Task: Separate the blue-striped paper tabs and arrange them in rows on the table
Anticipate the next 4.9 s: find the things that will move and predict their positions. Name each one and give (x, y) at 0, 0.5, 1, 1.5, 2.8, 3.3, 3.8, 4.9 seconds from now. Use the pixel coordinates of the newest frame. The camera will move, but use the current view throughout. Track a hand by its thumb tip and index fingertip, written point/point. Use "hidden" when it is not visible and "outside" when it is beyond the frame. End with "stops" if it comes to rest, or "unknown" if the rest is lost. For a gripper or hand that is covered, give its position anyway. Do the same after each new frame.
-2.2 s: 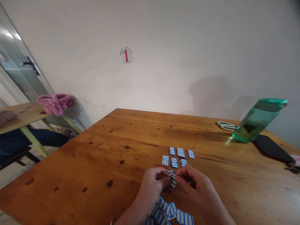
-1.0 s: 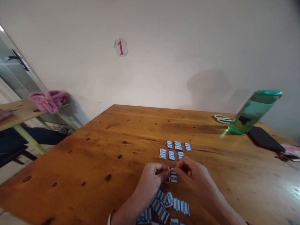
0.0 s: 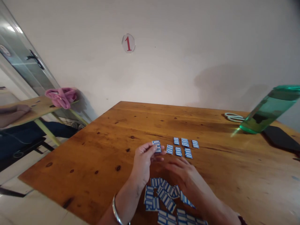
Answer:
small stack of blue-striped paper tabs: (157, 147) (153, 145) (154, 145) (155, 146) (175, 162) stops
blue-striped paper tab: (149, 194) (149, 196) (159, 186) (160, 185) hidden hidden hidden hidden
left hand: (160, 145)/(160, 146) (156, 143)/(156, 144) (156, 143)/(155, 144) (157, 144)/(158, 145) (175, 160)/(172, 160) (176, 162)/(170, 161) (179, 163)/(170, 163) (179, 161)/(177, 164)
right hand: (174, 174)/(162, 169) (160, 197)/(148, 192) (164, 180)/(163, 179) (163, 187)/(157, 176) (180, 158)/(176, 158) (179, 155)/(178, 163) (178, 156)/(178, 166) (176, 157)/(180, 164)

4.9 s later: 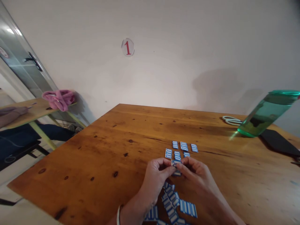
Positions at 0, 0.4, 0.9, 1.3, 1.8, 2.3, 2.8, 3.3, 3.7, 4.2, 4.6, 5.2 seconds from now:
small stack of blue-striped paper tabs: (176, 168) (177, 168) (176, 168) (177, 168) (177, 169) (172, 164) (160, 153) (160, 154) (160, 155) (158, 152) stops
blue-striped paper tab: (152, 213) (152, 213) (152, 213) (152, 213) (152, 213) (152, 213) (152, 213) (152, 213) (152, 213) (152, 213) (150, 215) (148, 205)
left hand: (179, 166)/(176, 169) (176, 164)/(178, 169) (176, 165)/(173, 170) (178, 165)/(181, 172) (178, 165)/(180, 173) (174, 162)/(172, 165) (161, 153)/(158, 154) (162, 152)/(160, 155) (162, 153)/(160, 155) (159, 151)/(157, 153) stops
right hand: (176, 162)/(179, 169) (178, 163)/(178, 169) (177, 163)/(176, 167) (178, 162)/(178, 168) (177, 164)/(178, 168) (177, 163)/(178, 166) (173, 182)/(157, 179) (171, 183)/(157, 176) (171, 184)/(156, 177) (154, 212)/(154, 205) (153, 216)/(151, 203) (154, 206)/(149, 204)

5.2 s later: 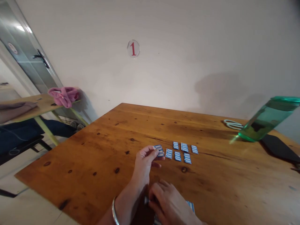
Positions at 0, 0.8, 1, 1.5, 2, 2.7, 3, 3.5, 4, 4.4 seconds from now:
small stack of blue-striped paper tabs: (159, 151) (170, 162) (171, 163) (174, 164) (174, 163) (178, 165) (178, 166) (177, 166) (176, 164) (161, 153)
blue-striped paper tab: (148, 201) (180, 162) (174, 163) hidden hidden hidden hidden hidden hidden hidden
left hand: (161, 150)/(158, 151) (173, 159)/(172, 162) (174, 159)/(171, 163) (177, 161)/(175, 164) (177, 162)/(175, 165) (177, 161)/(176, 171) (177, 163)/(178, 172) (177, 164)/(176, 170) (177, 163)/(174, 167) (162, 152)/(159, 154)
right hand: (153, 203)/(149, 200) (180, 160)/(178, 162) (177, 162)/(178, 167) (176, 162)/(180, 169) (174, 161)/(179, 168) (179, 162)/(179, 162) (179, 163)/(180, 163) (178, 162)/(178, 164) (176, 162)/(178, 167) (175, 178)/(172, 180)

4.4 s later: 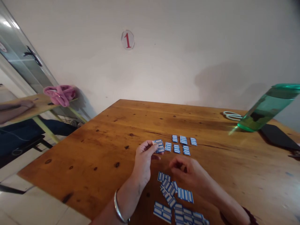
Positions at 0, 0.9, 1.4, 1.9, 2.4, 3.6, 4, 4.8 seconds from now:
small stack of blue-striped paper tabs: (159, 146) (160, 147) (160, 147) (160, 147) (166, 152) (176, 162) (176, 161) (177, 157)
blue-striped paper tab: (171, 188) (170, 185) (173, 183) (173, 175) (177, 164) (176, 156) hidden hidden
left hand: (160, 145)/(157, 147) (160, 145)/(157, 148) (161, 146)/(157, 147) (161, 146)/(158, 148) (167, 150)/(163, 152) (176, 161)/(171, 160) (175, 161)/(170, 160) (174, 157)/(171, 153)
right hand: (174, 169)/(171, 171) (176, 188)/(167, 183) (178, 182)/(177, 183) (173, 173)/(181, 186) (176, 160)/(179, 164) (177, 154)/(178, 155) (178, 154)/(176, 156) (178, 153)/(180, 158)

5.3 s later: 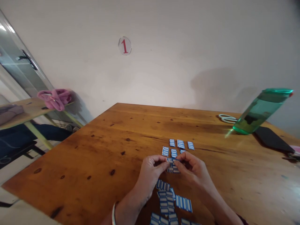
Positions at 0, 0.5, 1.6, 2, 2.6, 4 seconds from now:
small stack of blue-striped paper tabs: (173, 166) (173, 166) (172, 166) (171, 166) (167, 163) (173, 168)
left hand: (172, 162)/(173, 165) (172, 163)/(171, 166) (173, 163)/(171, 169) (178, 167)/(171, 173) (170, 167)/(168, 165) (168, 185)/(165, 162)
right hand: (174, 161)/(176, 165) (173, 161)/(176, 165) (171, 162)/(173, 164) (171, 164)/(173, 167) (169, 165)/(171, 167) (179, 169)/(175, 172)

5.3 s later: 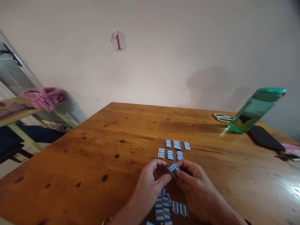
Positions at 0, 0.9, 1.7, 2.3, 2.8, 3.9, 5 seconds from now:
small stack of blue-striped paper tabs: (173, 168) (170, 177) (190, 155) (191, 156) hidden (191, 159) (191, 159)
left hand: (169, 176)/(169, 168) (165, 173)/(170, 177) (160, 166)/(165, 166) (158, 162)/(162, 163) (157, 161)/(161, 162) (156, 167)/(162, 169) (145, 214)/(150, 205)
right hand: (173, 169)/(175, 172) (173, 175)/(174, 181) (190, 151)/(190, 152) (191, 154)/(192, 152) unknown

